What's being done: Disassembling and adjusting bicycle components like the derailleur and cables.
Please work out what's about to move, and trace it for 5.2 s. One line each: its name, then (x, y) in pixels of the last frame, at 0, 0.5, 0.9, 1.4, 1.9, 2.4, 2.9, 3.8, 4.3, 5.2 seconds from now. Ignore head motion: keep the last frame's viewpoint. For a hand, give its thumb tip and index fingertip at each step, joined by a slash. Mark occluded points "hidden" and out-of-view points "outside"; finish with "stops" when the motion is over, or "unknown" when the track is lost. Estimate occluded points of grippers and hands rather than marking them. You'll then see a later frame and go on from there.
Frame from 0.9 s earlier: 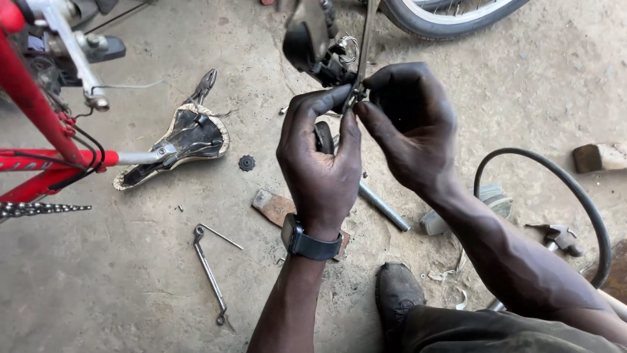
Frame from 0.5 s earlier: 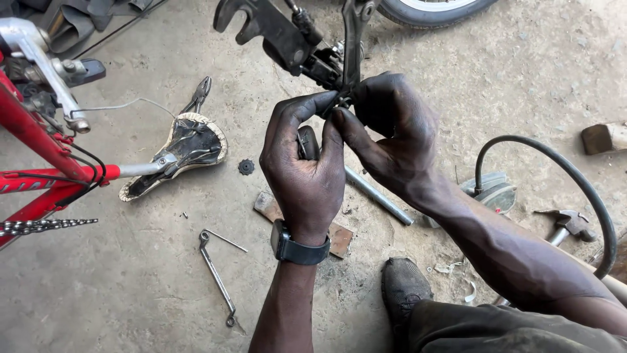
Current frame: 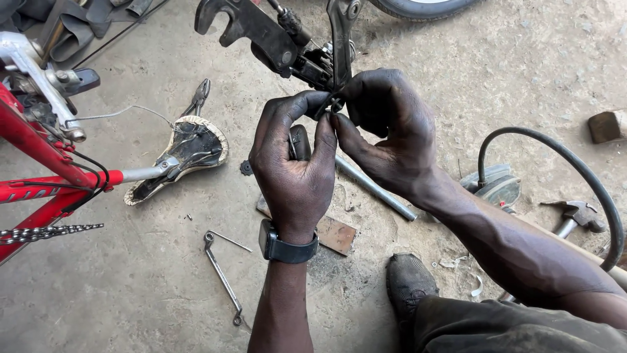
black rear derailleur: (306, 57) (303, 62) (301, 65) (300, 68) (259, 62) (260, 59) (260, 59) (260, 59) (260, 59) (275, 61)
black toothed jockey wheel: hidden hidden (368, 105) (361, 106) (356, 108) (343, 116) (335, 118) (350, 126) hidden hidden
small silver ring washer: hidden hidden hidden hidden hidden (344, 133) (334, 135) (327, 139) (318, 135) (309, 95)
dark metal cage plate: (299, 144) (302, 145) (304, 145) (307, 147) (268, 139) (270, 176) (281, 177) (299, 179) (293, 178) (277, 137)
left hand: (328, 122)/(320, 98) (328, 122)/(320, 99) (328, 122)/(320, 100) (335, 123)/(320, 101) (291, 115)/(278, 99) (289, 139)/(280, 127) (342, 147)/(323, 135) (328, 149)/(319, 134) (320, 139)/(313, 129) (296, 109)/(291, 91)
right hand: (336, 122)/(348, 87) (332, 127)/(343, 95) (340, 118)/(344, 94) (337, 117)/(347, 89) (337, 113)/(337, 110) (366, 85)/(326, 102) (360, 87)/(312, 96) (354, 105)/(329, 103) (325, 137)/(326, 132) (320, 101)/(317, 98)

